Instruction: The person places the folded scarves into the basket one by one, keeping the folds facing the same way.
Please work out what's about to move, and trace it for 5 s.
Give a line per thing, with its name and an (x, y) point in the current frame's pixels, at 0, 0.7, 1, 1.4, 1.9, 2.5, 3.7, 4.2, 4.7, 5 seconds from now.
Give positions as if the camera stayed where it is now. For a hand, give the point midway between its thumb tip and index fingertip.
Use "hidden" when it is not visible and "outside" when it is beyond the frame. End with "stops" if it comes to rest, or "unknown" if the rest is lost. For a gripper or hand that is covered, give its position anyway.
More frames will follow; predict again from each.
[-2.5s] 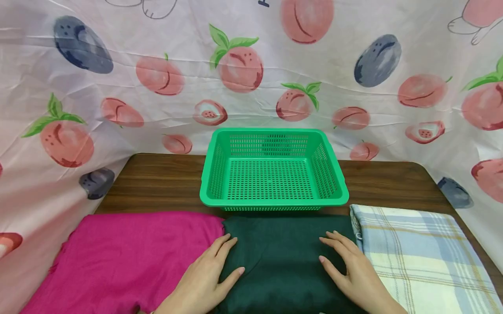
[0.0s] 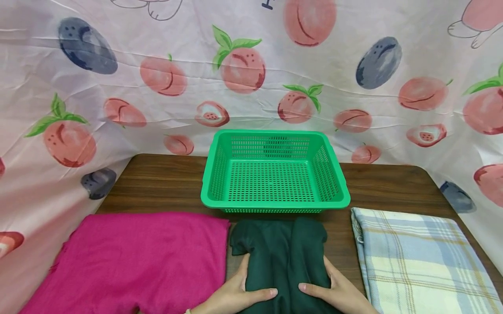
dark green folded scarf: (283, 272) (285, 278) (287, 275) (288, 270) (287, 253) (284, 231) (280, 200) (278, 184) (276, 169) (274, 163)
left hand: (256, 264) (257, 269) (254, 267) (252, 259) (247, 240) (236, 215) (229, 186) (228, 172) (223, 154) (221, 148)
right hand: (297, 260) (299, 269) (302, 264) (305, 258) (316, 240) (319, 215) (317, 181) (315, 167) (310, 153) (308, 145)

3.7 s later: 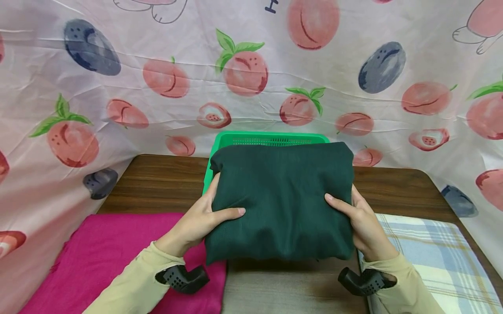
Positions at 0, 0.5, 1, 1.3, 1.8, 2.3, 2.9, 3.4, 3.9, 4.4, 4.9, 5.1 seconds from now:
dark green folded scarf: (281, 202) (279, 186) (278, 171) (276, 165) (275, 150) (275, 153) (274, 175) (274, 178) stops
left hand: (231, 188) (230, 174) (225, 156) (223, 150) (223, 136) (228, 138) (229, 159) (230, 161) (226, 170) (235, 179) (233, 195) (238, 195)
right hand: (318, 184) (316, 170) (311, 155) (310, 148) (306, 136) (306, 139) (304, 156) (303, 158) (306, 165) (300, 165) (298, 183) (297, 186)

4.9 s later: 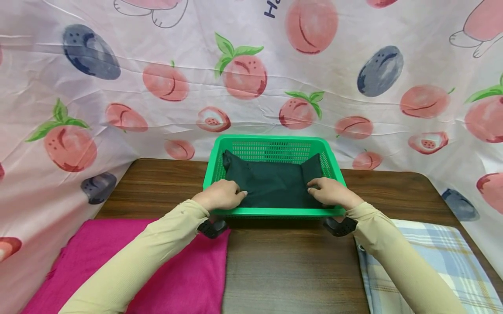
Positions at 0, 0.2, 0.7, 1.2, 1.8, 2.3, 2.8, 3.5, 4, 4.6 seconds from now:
blue and cream plaid folded scarf: (439, 263) (439, 263) (439, 263) (439, 263) (439, 263) (439, 263) (439, 263) (429, 277) (412, 278) (381, 279)
left hand: (233, 199) (237, 199) (244, 201) (244, 199) (253, 207) (266, 230) (262, 247) (258, 251) stops
right hand: (298, 187) (297, 190) (293, 194) (292, 193) (309, 197) (354, 220) (388, 243) (375, 253) (357, 259) (327, 263)

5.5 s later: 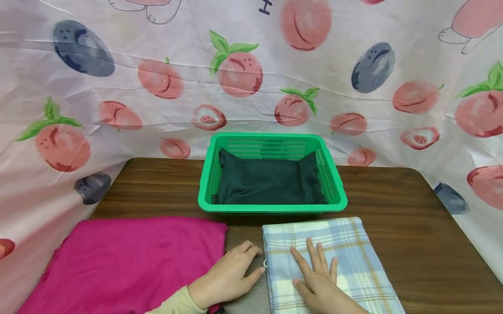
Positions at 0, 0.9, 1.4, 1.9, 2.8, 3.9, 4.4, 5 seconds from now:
blue and cream plaid folded scarf: (325, 270) (316, 271) (315, 270) (300, 278) (288, 277) (287, 262) (282, 227) (275, 180)
left hand: (254, 261) (256, 268) (257, 269) (259, 262) (256, 259) (245, 238) (230, 209) (224, 171)
right hand: (282, 262) (325, 256) (351, 255) (330, 263) (320, 269) (324, 247) (319, 207) (312, 179)

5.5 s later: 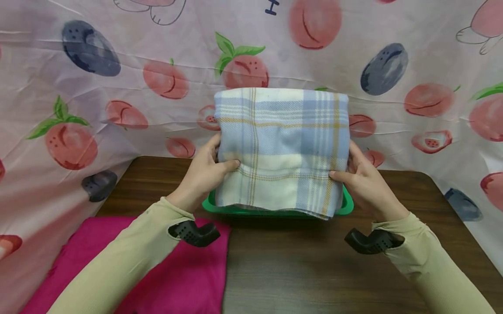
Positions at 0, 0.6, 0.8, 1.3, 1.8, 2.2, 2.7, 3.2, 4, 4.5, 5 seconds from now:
blue and cream plaid folded scarf: (281, 152) (276, 162) (275, 164) (275, 171) (276, 175) stops
left hand: (231, 149) (230, 156) (230, 157) (228, 161) (229, 168) (232, 170) (232, 175) (228, 178) (198, 220) (174, 248) (162, 257)
right hand: (318, 153) (308, 157) (308, 159) (306, 162) (305, 170) (303, 177) (305, 178) (310, 182) (313, 206) (309, 227) (301, 242)

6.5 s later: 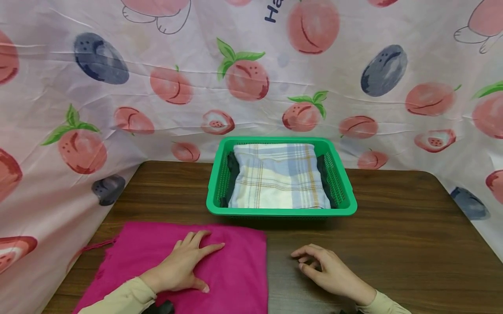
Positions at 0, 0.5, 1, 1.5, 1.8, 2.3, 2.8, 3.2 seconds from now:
magenta folded scarf: (183, 271) (204, 274) (227, 275) (242, 275) (245, 276) (249, 275) stops
left hand: (210, 265) (232, 270) (254, 272) (271, 273) (276, 275) (242, 258) (189, 246) (188, 250)
right hand: (285, 260) (286, 255) (295, 260) (301, 261) (299, 262) (308, 261) stops

